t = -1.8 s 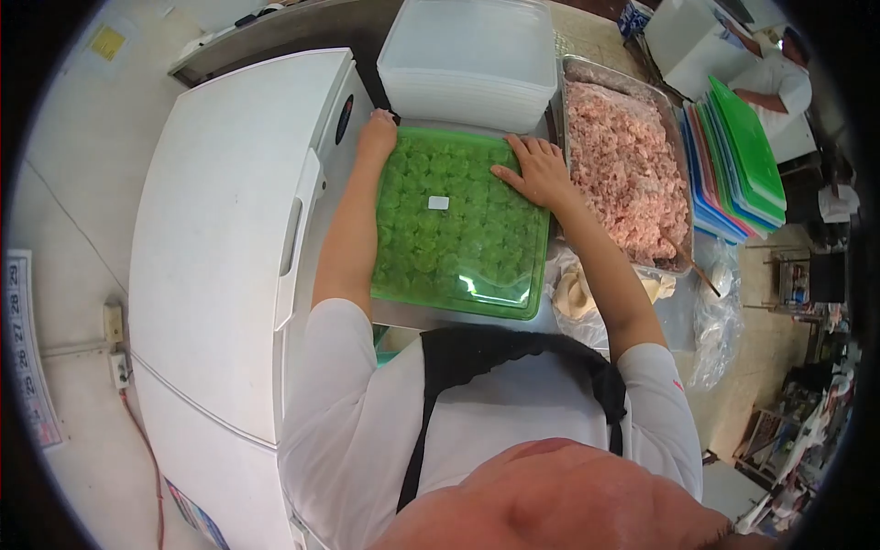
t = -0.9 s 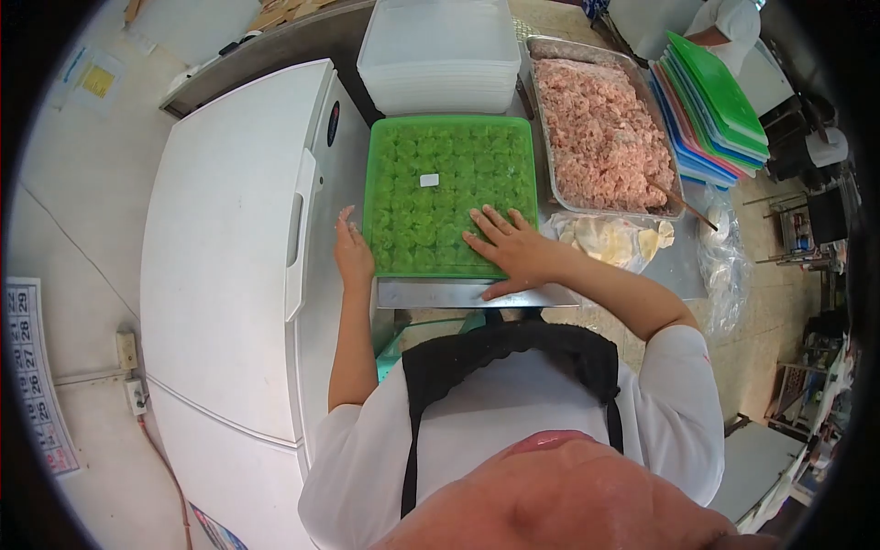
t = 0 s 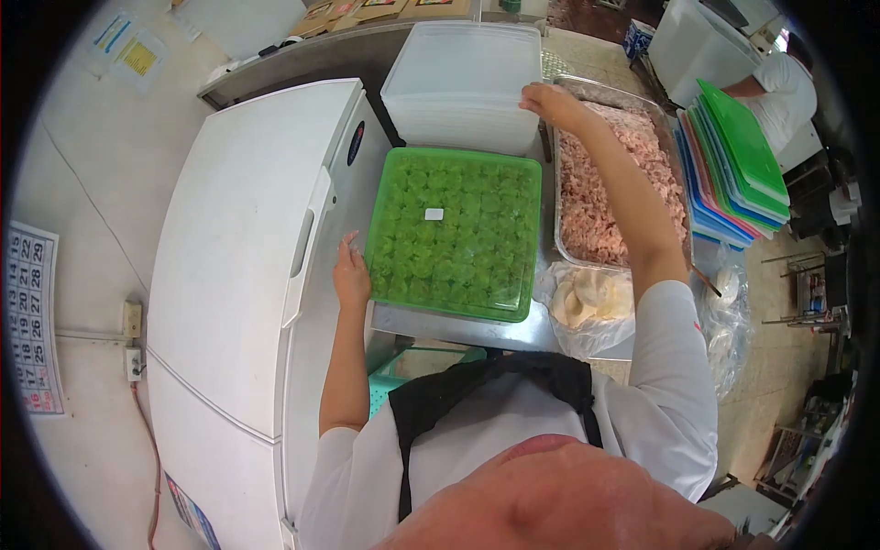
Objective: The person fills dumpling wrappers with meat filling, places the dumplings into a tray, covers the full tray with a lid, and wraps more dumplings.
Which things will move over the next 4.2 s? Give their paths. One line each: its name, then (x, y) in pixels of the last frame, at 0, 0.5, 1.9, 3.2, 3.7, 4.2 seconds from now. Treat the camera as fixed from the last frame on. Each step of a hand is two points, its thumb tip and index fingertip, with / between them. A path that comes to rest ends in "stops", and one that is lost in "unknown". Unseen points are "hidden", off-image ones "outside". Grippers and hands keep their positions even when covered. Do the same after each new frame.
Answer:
clear plastic tray: (463, 65) (451, 59) (458, 224) stops
thin filling spatula: (704, 279) (704, 279) (685, 255) (696, 293) (644, 292) (643, 295)
clear plastic wrapper bag: (591, 326) (591, 326) (611, 333) (619, 301) (594, 327) (600, 324)
left hand: (354, 247)/(352, 232) (353, 249)/(349, 232) (595, 314)/(601, 297) (611, 315)/(623, 288) (612, 320)/(625, 291) (614, 310)/(626, 291)
right hand: (521, 102)/(529, 100) (513, 93)/(523, 87) (683, 264)/(684, 256) (697, 294)/(700, 291) (637, 318)/(639, 304) (642, 321)/(643, 311)

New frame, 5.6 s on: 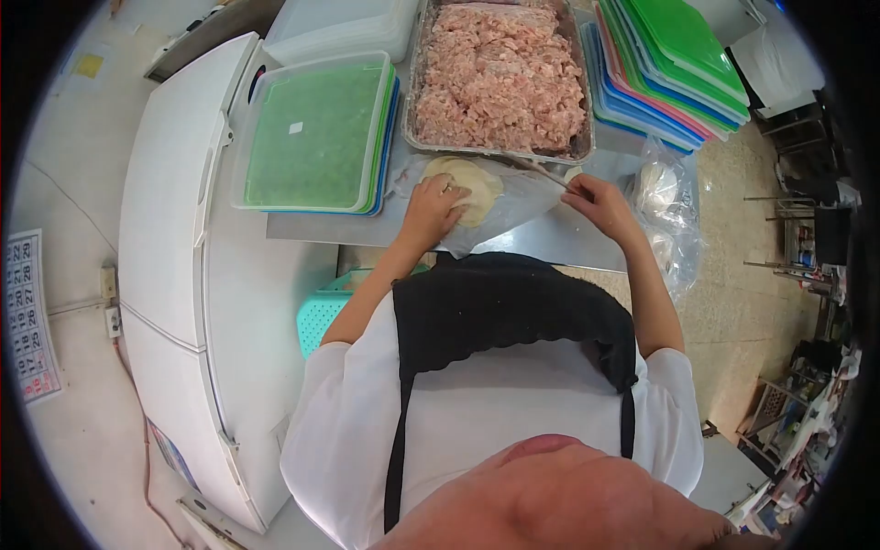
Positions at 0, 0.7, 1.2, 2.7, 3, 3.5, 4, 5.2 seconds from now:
thin filling spatula: (543, 172) (483, 168) (492, 159) (486, 177) (508, 150) (488, 140) (468, 139) (563, 112)
clear plastic wrapper bag: (506, 206) (483, 225) (485, 228) (514, 206) stops
dumpling wrapper with meat filling: hidden hidden hidden (431, 168) (458, 197) (442, 196) (437, 189) (489, 94)
left hand: (460, 212)/(467, 188) (435, 180)/(435, 167) (435, 196)/(427, 180) (421, 162)/(429, 156) (452, 191)/(454, 187) (439, 199)/(448, 190) (429, 181)/(439, 172) (468, 73)/(486, 67)
right hand: (567, 198)/(574, 197) (506, 200)/(497, 190) (518, 190)/(508, 181) (507, 200)/(509, 187) (534, 154)/(537, 149) (508, 137)/(525, 139) (492, 137)/(506, 142) (596, 121)/(587, 112)

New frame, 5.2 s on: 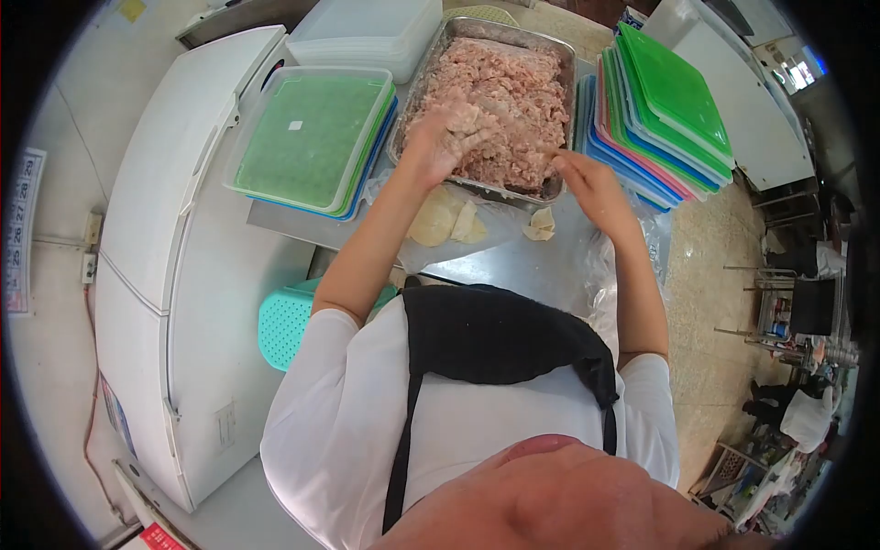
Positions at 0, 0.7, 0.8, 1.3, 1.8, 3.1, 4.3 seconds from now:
thin filling spatula: (529, 148) (520, 138) (503, 139) (486, 149) (534, 157) (499, 144) (444, 163)
dumpling wrapper with meat filling: (466, 124) (461, 119) (458, 118) (454, 124) (443, 121) (362, 88) (377, 82)
left hand: (450, 102)/(469, 99) (474, 134)/(469, 113) (471, 134)/(468, 111) (459, 151)/(476, 121) (458, 146)/(458, 115) (364, 99)/(362, 74) (436, 228)/(437, 217)
right hand: (559, 160)/(553, 152) (546, 160)/(547, 144) (534, 165)/(535, 154) (516, 172)/(512, 160) (557, 182)/(560, 168) (519, 168)/(520, 164) (461, 166)/(476, 175)

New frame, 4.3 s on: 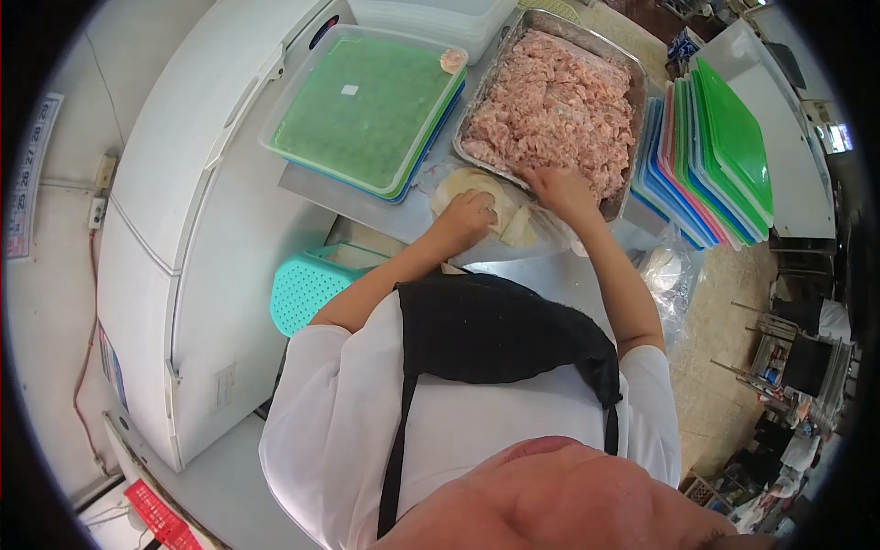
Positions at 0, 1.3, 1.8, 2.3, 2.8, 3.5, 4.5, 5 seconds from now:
thin filling spatula: (512, 164) (523, 164) (579, 141) (557, 156) (606, 144) (567, 149) (580, 137) (584, 158)
dumpling wrapper with meat filling: hidden (476, 196) (518, 129) (532, 126) (545, 111) (524, 117) (521, 108) (416, 62)
left hand: (491, 229)/(495, 218) (474, 191)/(481, 190) (501, 111)/(517, 105) (477, 83)/(532, 92) (555, 125)/(556, 89) (532, 139)/(526, 115) (533, 136)/(533, 99) (417, 71)/(414, 43)
right hand: (530, 172)/(541, 183) (533, 174)/(548, 183) (585, 154)/(574, 157) (586, 192)/(585, 174) (629, 181)/(615, 180) (585, 183)/(587, 168) (616, 177)/(615, 160) (600, 192)/(601, 183)

